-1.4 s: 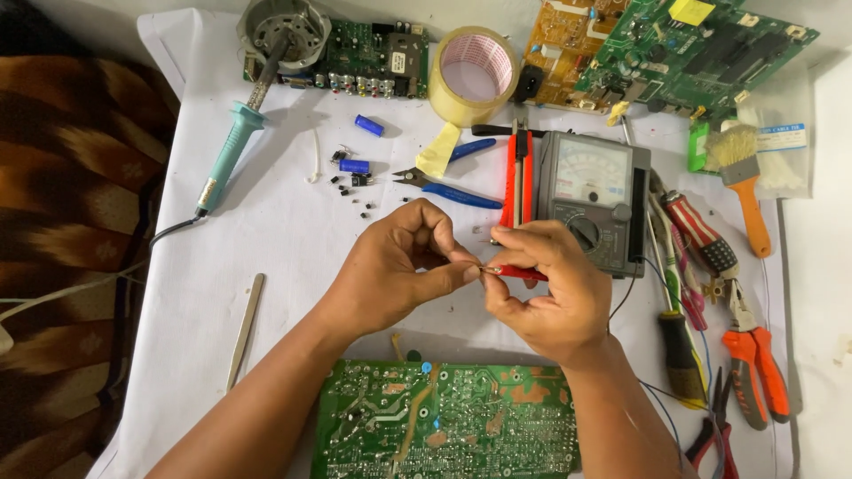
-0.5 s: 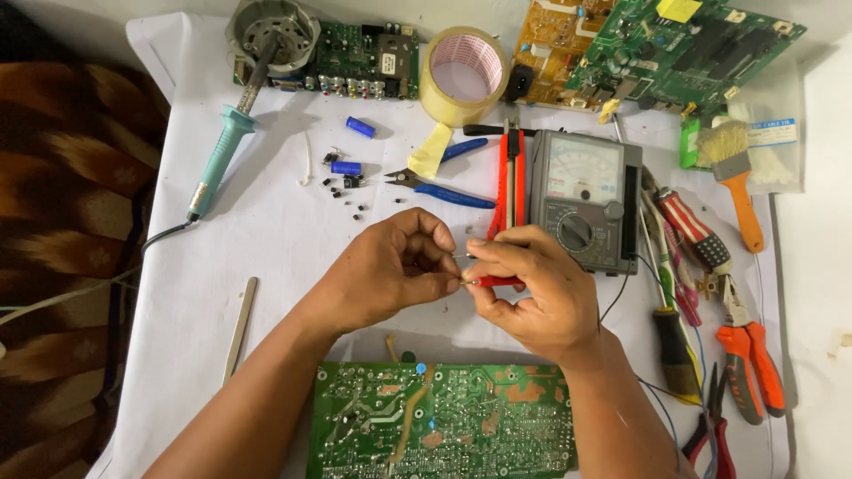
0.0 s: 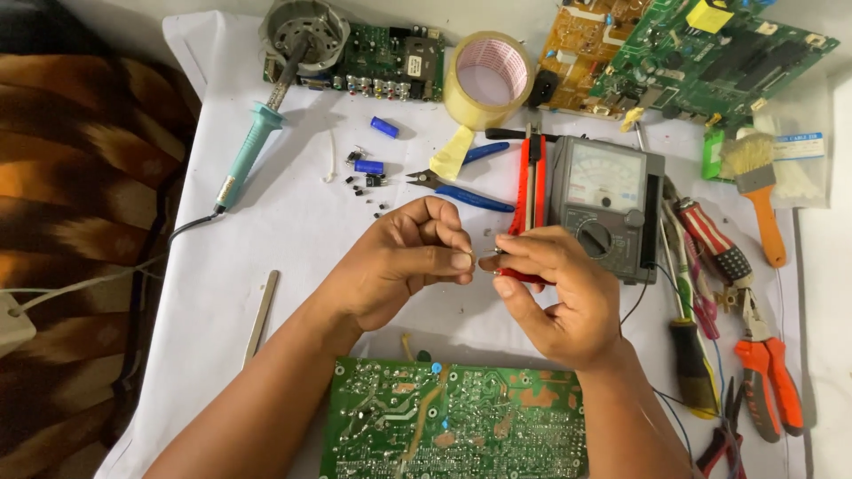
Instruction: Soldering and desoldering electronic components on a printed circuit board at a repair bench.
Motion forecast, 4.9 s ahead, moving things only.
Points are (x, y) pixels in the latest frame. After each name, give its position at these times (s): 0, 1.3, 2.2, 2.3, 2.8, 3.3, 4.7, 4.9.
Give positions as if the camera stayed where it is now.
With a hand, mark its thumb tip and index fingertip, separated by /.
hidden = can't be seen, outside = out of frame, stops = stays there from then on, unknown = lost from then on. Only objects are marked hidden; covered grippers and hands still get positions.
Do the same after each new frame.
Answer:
left hand: (465, 261)/(456, 229) (469, 270)/(461, 240) (470, 272)/(460, 243) (470, 271)/(460, 242) (469, 269)/(460, 240) (469, 270)/(459, 241) (428, 235)/(419, 217) (428, 242)/(426, 227)
right hand: (499, 272)/(498, 240) (493, 280)/(493, 251) (494, 281)/(492, 254) (493, 281)/(492, 254) (493, 280)/(493, 251) (493, 278)/(493, 254) (500, 253)/(508, 226) (500, 254)/(507, 226)

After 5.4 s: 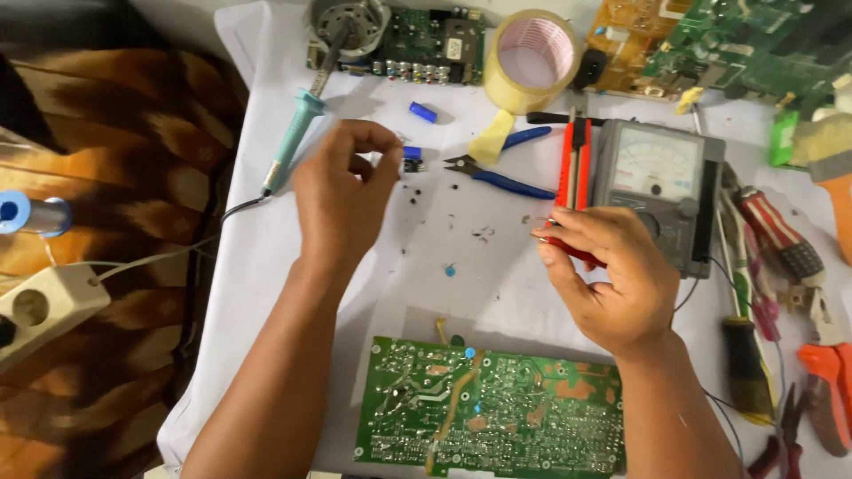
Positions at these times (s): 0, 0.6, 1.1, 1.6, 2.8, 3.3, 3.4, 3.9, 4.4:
left hand: (395, 161)/(394, 148) (440, 196)/(447, 181) (442, 219)/(450, 204) (448, 225)/(457, 212) (515, 252)/(504, 241) (514, 257)/(500, 244) (516, 258)/(501, 243) (519, 263)/(503, 242) (510, 266)/(507, 243)
right hand: (540, 238)/(549, 212) (541, 239)/(551, 212) (539, 239)/(549, 212) (538, 239)/(549, 212) (528, 253)/(545, 219) (525, 255)/(543, 217) (529, 255)/(544, 215) (536, 257)/(542, 219) (538, 254)/(534, 223)

